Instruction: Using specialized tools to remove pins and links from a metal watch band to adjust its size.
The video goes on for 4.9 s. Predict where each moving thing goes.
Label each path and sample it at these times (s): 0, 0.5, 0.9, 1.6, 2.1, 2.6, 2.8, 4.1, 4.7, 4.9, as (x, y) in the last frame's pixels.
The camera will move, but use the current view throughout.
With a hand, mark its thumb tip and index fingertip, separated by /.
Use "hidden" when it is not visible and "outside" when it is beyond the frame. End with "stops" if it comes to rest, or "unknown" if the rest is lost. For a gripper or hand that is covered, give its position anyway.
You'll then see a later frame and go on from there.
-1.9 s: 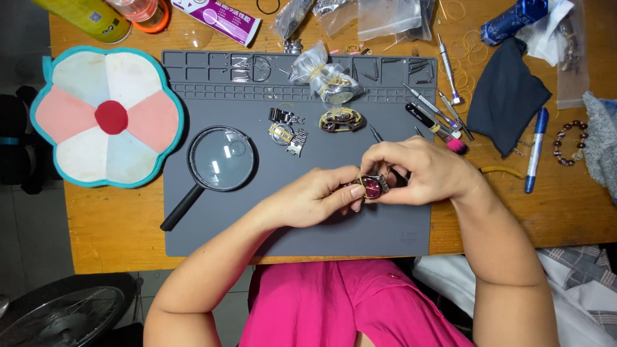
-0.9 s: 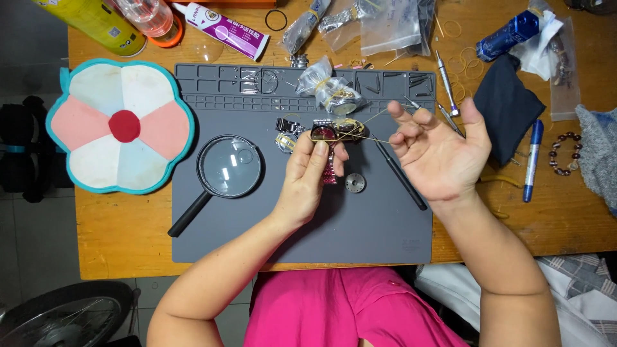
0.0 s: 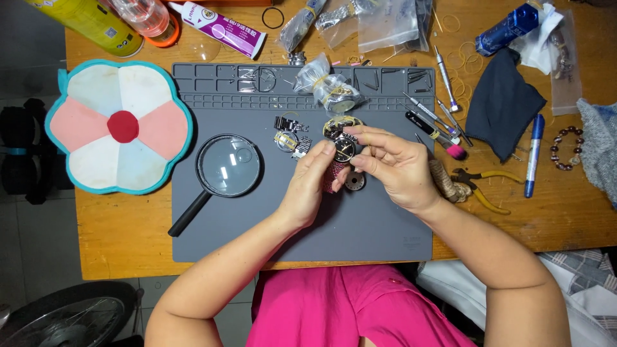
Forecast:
metal watch with red dial: (343, 152) (349, 149) (355, 155) (339, 148) (348, 151) (347, 152) (346, 154) (331, 141) (333, 139) (346, 144)
yellow rubber band: (344, 152) (350, 151) (362, 156) (349, 154) (349, 152) (349, 151) (349, 159) (352, 143) (350, 140) (359, 154)
left hand: (330, 146)/(346, 161) (343, 156)/(358, 162) (350, 160)/(353, 173) (336, 152)/(351, 159) (343, 157)/(356, 163) (339, 152)/(356, 165) (336, 147)/(349, 170) (325, 141)/(341, 138) (328, 145)/(341, 138) (337, 151)/(354, 148)
right hand: (354, 161)/(355, 138) (356, 159)/(359, 135) (383, 141)/(362, 132) (363, 169)/(363, 165) (369, 154)/(362, 147) (367, 155)/(362, 149) (362, 160)/(358, 154) (382, 153)/(398, 167) (451, 118)/(390, 129) (440, 129)/(368, 134)

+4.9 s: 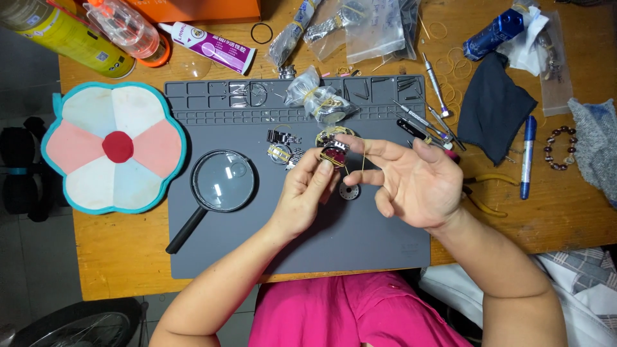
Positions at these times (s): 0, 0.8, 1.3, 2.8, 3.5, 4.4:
metal watch with red dial: (333, 155) (350, 181) (355, 187) (354, 186) (354, 182) (362, 169)
yellow rubber band: (345, 165) (349, 179) (356, 185) (357, 182) hidden (361, 170)
left hand: (324, 163)/(341, 159) (354, 190)/(348, 185) (356, 195)/(352, 190) (360, 191)/(359, 202) (360, 193)/(352, 193) (357, 183)/(363, 182)
right hand: (422, 139)/(353, 145) (363, 186)/(350, 178) (365, 177)/(360, 179) (363, 179)/(355, 176) (360, 178)/(350, 172) (443, 100)/(441, 95)

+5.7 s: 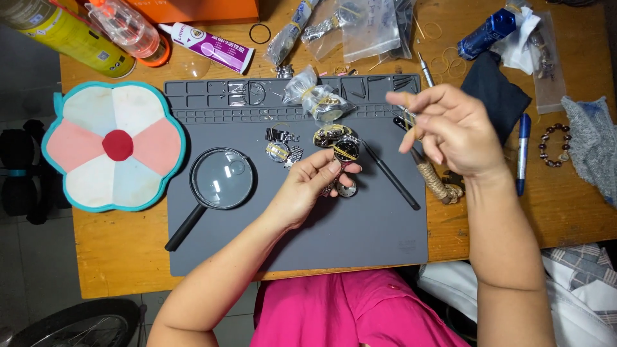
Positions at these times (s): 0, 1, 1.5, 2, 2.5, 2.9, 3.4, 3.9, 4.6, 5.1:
metal watch with red dial: (345, 153) (363, 176) (370, 178) (369, 173) (316, 131) (331, 158) (362, 180) (373, 175) (324, 136) (316, 132)
yellow rubber band: (344, 152) (363, 168) (373, 177) (373, 172) (317, 124) (333, 138) (355, 155) (376, 173) (325, 130) (316, 127)
yellow rubber band: (409, 118) (380, 166) (356, 178) (350, 178) (331, 147) (341, 161) (354, 180) (359, 185) (345, 158) (336, 161)
left hand: (339, 164)/(352, 158) (352, 184)/(355, 182) (347, 183)/(348, 182) (350, 180)/(356, 175) (307, 145)/(320, 142) (334, 161)/(343, 167) (350, 181)/(357, 183) (354, 186)/(366, 185) (315, 152)/(330, 147) (310, 154)/(323, 149)
right hand: (418, 118)/(413, 110) (376, 178)/(376, 162) (355, 186)/(350, 167) (357, 181)/(352, 173) (358, 157)/(344, 127) (362, 173)/(338, 163) (358, 182)/(345, 169) (369, 190)/(361, 164) (363, 185)/(380, 195) (387, 209)/(392, 222)

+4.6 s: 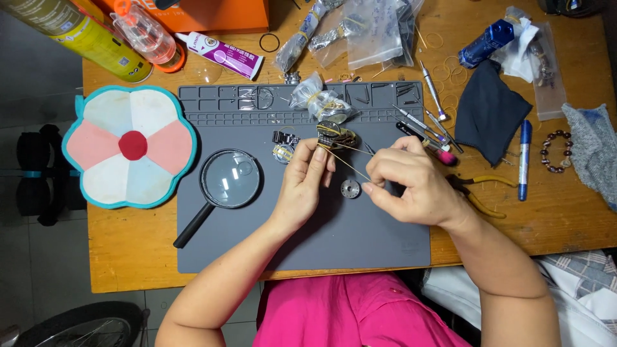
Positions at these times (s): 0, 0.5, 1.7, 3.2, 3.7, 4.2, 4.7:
metal watch with red dial: (328, 137) (320, 132) (363, 172) (329, 140) (322, 131) (340, 143) (358, 170)
yellow rubber band: (329, 131) (320, 128) (364, 171) (329, 135) (322, 127) (340, 143) (363, 163)
yellow rubber band: (347, 157) (339, 159) (366, 180) (333, 162) (346, 154) (346, 159) (359, 180)
left hand: (319, 151)/(334, 148) (314, 153)/(326, 149) (343, 181)/(346, 178) (320, 155)/(333, 158) (315, 150)/(327, 144) (328, 159)/(339, 155) (344, 178)/(345, 173)
right hand: (364, 183)/(381, 192) (387, 204)/(392, 217) (449, 136)/(356, 155) (344, 195)/(340, 191) (415, 151)/(394, 157) (458, 117)/(373, 102) (457, 125)/(364, 109)

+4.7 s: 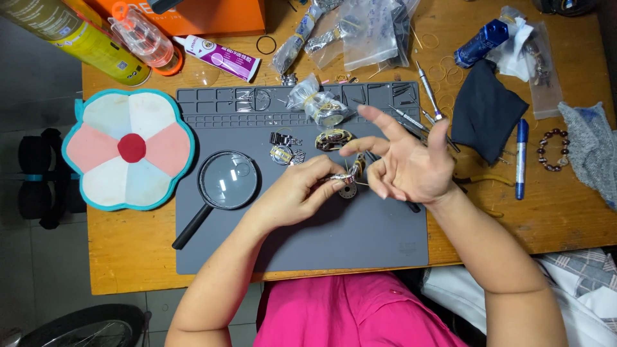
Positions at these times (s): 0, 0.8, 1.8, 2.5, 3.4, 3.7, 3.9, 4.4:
metal watch with red dial: (354, 171) (330, 141) (325, 148) (349, 173) (321, 165) (315, 154) (317, 157) (329, 169)
yellow rubber band: (359, 164) (330, 135) (324, 149) (349, 171) (330, 177) (325, 179) (321, 180) hidden
yellow rubber band: (355, 180) (335, 165) (340, 165) (350, 187) (332, 155) hidden hidden hidden
left hand: (340, 179)/(341, 174) (321, 154)/(333, 152) (319, 170)/(327, 163) (332, 190)/(334, 180) (331, 166)/(325, 159) (325, 160)/(324, 153) (322, 156)/(323, 157) (329, 166)/(342, 148)
right hand: (451, 125)/(359, 110) (342, 190)/(346, 190) (464, 123)/(379, 119) (475, 123)/(375, 102) (421, 210)/(364, 126) (389, 190)/(363, 147) (440, 98)/(436, 97) (460, 88)/(459, 91)

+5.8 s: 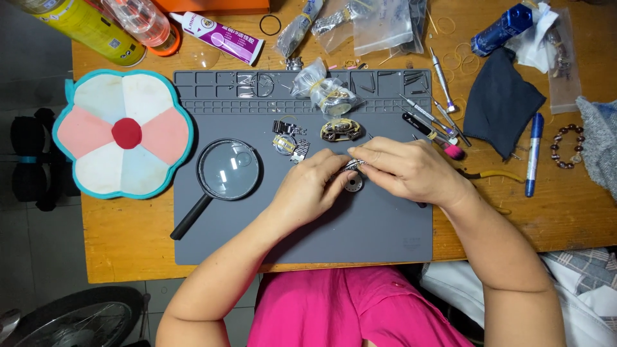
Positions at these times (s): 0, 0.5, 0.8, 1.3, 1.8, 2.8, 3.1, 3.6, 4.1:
metal watch with red dial: (352, 165) (353, 164) (354, 164) (328, 136) (320, 152) (337, 157) (332, 157) (325, 146) (358, 168)
yellow rubber band: hidden hidden hidden (346, 148) (328, 147) (355, 163) (358, 150) (357, 137) (359, 166)
left hand: (351, 174)/(351, 162) (350, 174)/(351, 165) (345, 172)/(347, 165) (324, 144)/(336, 148) (324, 145)/(331, 150) (335, 164)/(348, 163) (330, 152)/(340, 149) (325, 147)/(334, 139) (347, 170)/(347, 163)
right hand: (362, 163)/(348, 153) (360, 162)/(346, 157) (359, 165)/(346, 156) (364, 148)/(349, 140) (359, 161)/(335, 147) (384, 176)/(380, 183) (430, 124)/(389, 150) (483, 96)/(412, 97) (411, 183)/(365, 124)

